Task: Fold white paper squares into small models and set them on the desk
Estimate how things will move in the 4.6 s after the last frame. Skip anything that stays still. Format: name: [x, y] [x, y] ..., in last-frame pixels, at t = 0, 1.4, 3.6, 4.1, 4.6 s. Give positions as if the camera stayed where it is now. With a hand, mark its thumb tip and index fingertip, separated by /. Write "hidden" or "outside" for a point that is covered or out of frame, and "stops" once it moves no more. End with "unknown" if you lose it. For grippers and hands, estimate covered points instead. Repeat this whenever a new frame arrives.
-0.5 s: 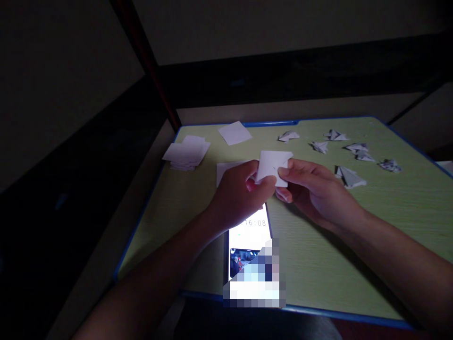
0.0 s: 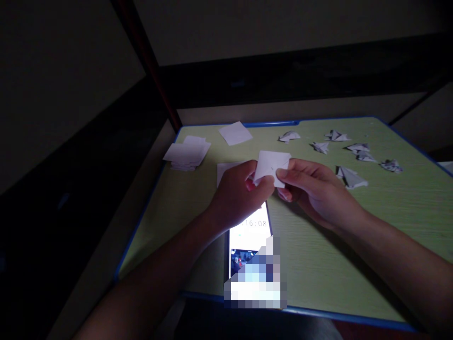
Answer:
folded white paper square: [273, 168] [284, 171] [281, 162] [279, 162] [278, 167]
left hand: [268, 182]/[265, 188] [275, 171]/[268, 186] unknown
right hand: [275, 174]/[280, 184] [272, 185]/[271, 183] [272, 172]/[275, 175] [273, 172]/[274, 175] [271, 177]/[272, 181]

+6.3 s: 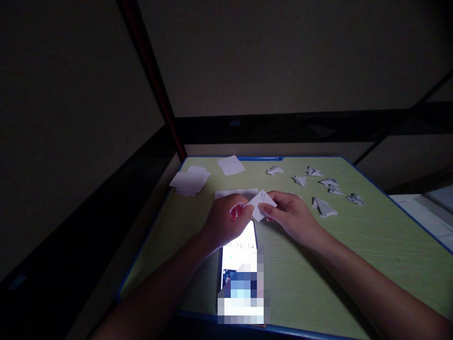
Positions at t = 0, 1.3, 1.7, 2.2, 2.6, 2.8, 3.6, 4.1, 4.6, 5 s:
folded white paper square: [260, 204] [260, 205] [253, 203] [258, 207] [253, 203] [254, 205] [252, 209] [253, 211] [254, 202] [254, 199]
left hand: [251, 208]/[247, 215] [253, 207]/[250, 213] [251, 204]/[246, 214] [254, 206]/[250, 215] [252, 202]/[249, 212] [251, 203]/[248, 213] [253, 205]/[248, 214] [250, 202]/[250, 210] [248, 199]/[247, 215] [250, 203]/[248, 212]
right hand: [258, 207]/[260, 209] [258, 209]/[262, 212] [256, 205]/[259, 210] [257, 208]/[261, 213] [259, 201]/[264, 211] [259, 203]/[266, 214] [256, 205]/[259, 213] [257, 203]/[260, 210] [260, 201]/[260, 207] [261, 197]/[264, 206]

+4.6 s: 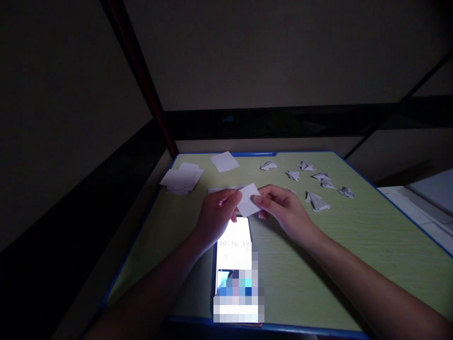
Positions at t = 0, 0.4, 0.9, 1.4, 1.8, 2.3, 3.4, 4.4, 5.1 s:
folded white paper square: [248, 199] [248, 196] [247, 191] [248, 186] [249, 186] [249, 187] [250, 186] [247, 195] [249, 196]
left hand: [242, 196]/[241, 213] [244, 200]/[242, 210] [238, 191]/[238, 206] [244, 195]/[241, 207] [246, 200]/[245, 209] [247, 200]/[242, 210] [246, 197]/[243, 211] [248, 197]/[247, 207] [249, 200]/[247, 202]
right hand: [254, 198]/[255, 204] [255, 193]/[258, 202] [252, 198]/[251, 201] [253, 196]/[258, 207] [253, 195]/[253, 208] [252, 195]/[252, 210] [251, 200]/[255, 210] [256, 196]/[257, 187] [257, 197]/[252, 192]

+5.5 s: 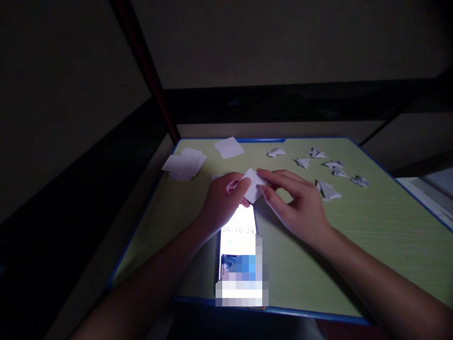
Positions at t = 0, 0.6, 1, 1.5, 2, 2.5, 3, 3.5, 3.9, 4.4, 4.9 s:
folded white paper square: [252, 185] [252, 189] [253, 191] [253, 195] [252, 198] [255, 198] [257, 195] [255, 192] [255, 192] [253, 194] [254, 196]
left hand: [250, 182]/[252, 191] [249, 183]/[248, 190] [251, 186]/[252, 192] [254, 188]/[252, 196] [254, 190]/[251, 201] [257, 192]/[255, 201] [256, 193]/[255, 202] [254, 190]/[256, 195] [254, 192]/[254, 191] [249, 190]/[256, 180] [250, 191]/[256, 179]
right hand: [263, 189]/[255, 174] [261, 196]/[250, 180] [264, 193]/[249, 183] [263, 194]/[251, 185] [261, 197]/[253, 193] [261, 190]/[257, 190] [260, 188]/[264, 187] [261, 193]/[260, 183] [264, 196]/[255, 192] [262, 200]/[252, 198] [260, 197]/[254, 197]

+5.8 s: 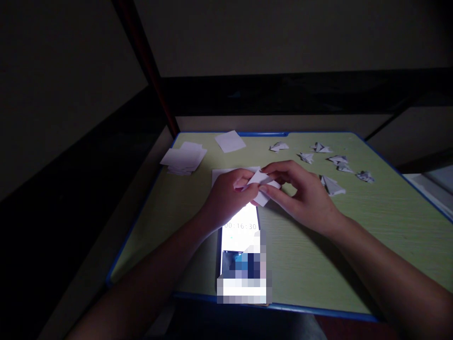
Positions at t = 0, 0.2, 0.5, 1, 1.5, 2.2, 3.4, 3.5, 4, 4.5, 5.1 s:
right hand: [262, 190]/[262, 175] [263, 190]/[261, 177] [262, 189]/[261, 182] [260, 189]/[262, 186] [266, 185]/[261, 188] [262, 184]/[262, 187] [259, 185]/[260, 189] [258, 186]/[261, 189] [258, 184]/[262, 188] [263, 183]/[264, 191] [261, 182]/[263, 192]

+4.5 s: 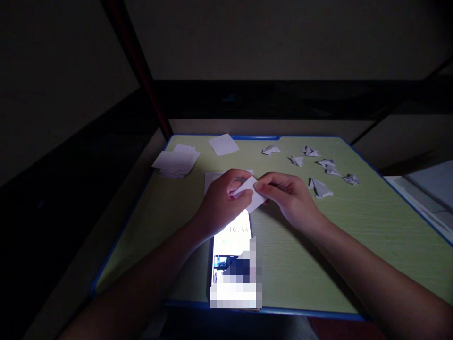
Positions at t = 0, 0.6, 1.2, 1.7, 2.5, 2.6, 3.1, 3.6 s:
left hand: [251, 193]/[251, 181] [245, 195]/[252, 182] [247, 185]/[247, 189] stops
right hand: [254, 187]/[255, 195] [252, 186]/[255, 195] [250, 189]/[251, 196] [253, 191]/[253, 199] [249, 193]/[252, 203] [251, 192]/[252, 202] [252, 191]/[254, 203] [245, 197]/[252, 208]

